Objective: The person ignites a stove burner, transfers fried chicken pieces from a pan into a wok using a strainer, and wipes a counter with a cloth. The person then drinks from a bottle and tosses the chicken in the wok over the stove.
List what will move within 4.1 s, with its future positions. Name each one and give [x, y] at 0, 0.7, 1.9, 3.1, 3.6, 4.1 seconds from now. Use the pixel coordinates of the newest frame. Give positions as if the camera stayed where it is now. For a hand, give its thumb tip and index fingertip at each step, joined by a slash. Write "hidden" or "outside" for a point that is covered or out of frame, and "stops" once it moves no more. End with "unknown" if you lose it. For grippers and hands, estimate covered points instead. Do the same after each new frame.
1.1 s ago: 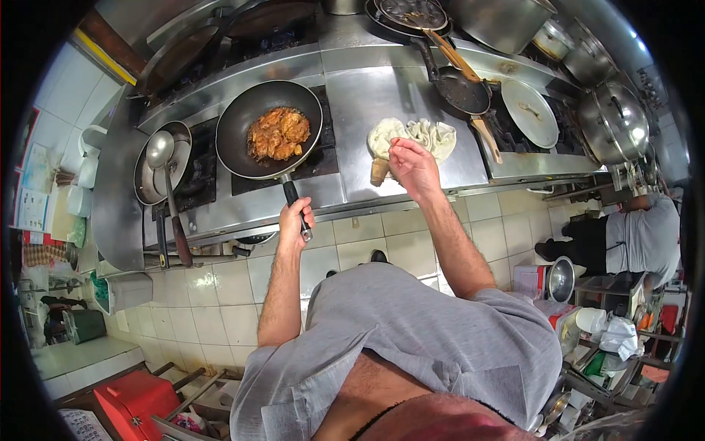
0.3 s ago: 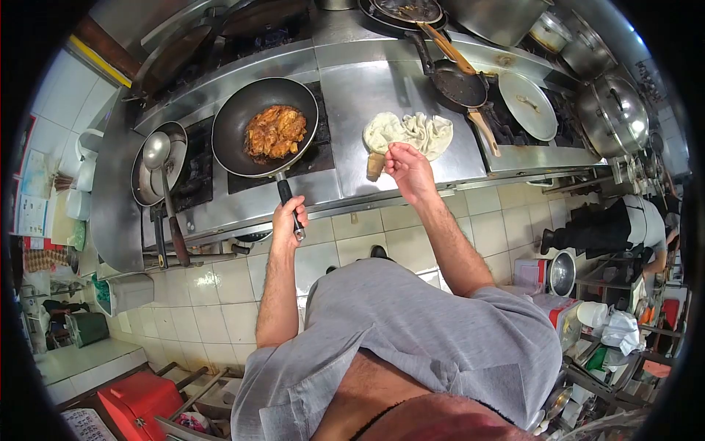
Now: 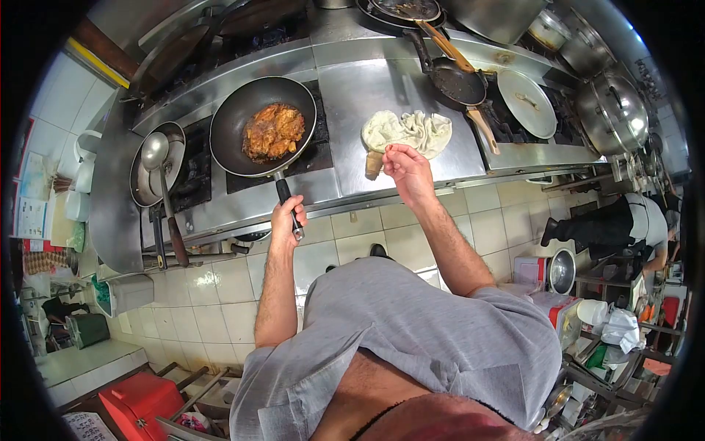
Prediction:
black wok with chicken: [263, 127] [261, 148] [264, 133] [265, 134] [264, 143] [244, 142]
left hand: [299, 197]/[296, 199] [310, 213]/[308, 224] [297, 205]/[294, 209] [302, 207]/[297, 207] [307, 218]/[304, 228] [291, 203]/[292, 214]
right hand: [393, 150]/[391, 149] [386, 152]/[386, 147] [393, 149]/[389, 138] [392, 157]/[392, 152] [389, 160]/[384, 155] [382, 163]/[378, 150]

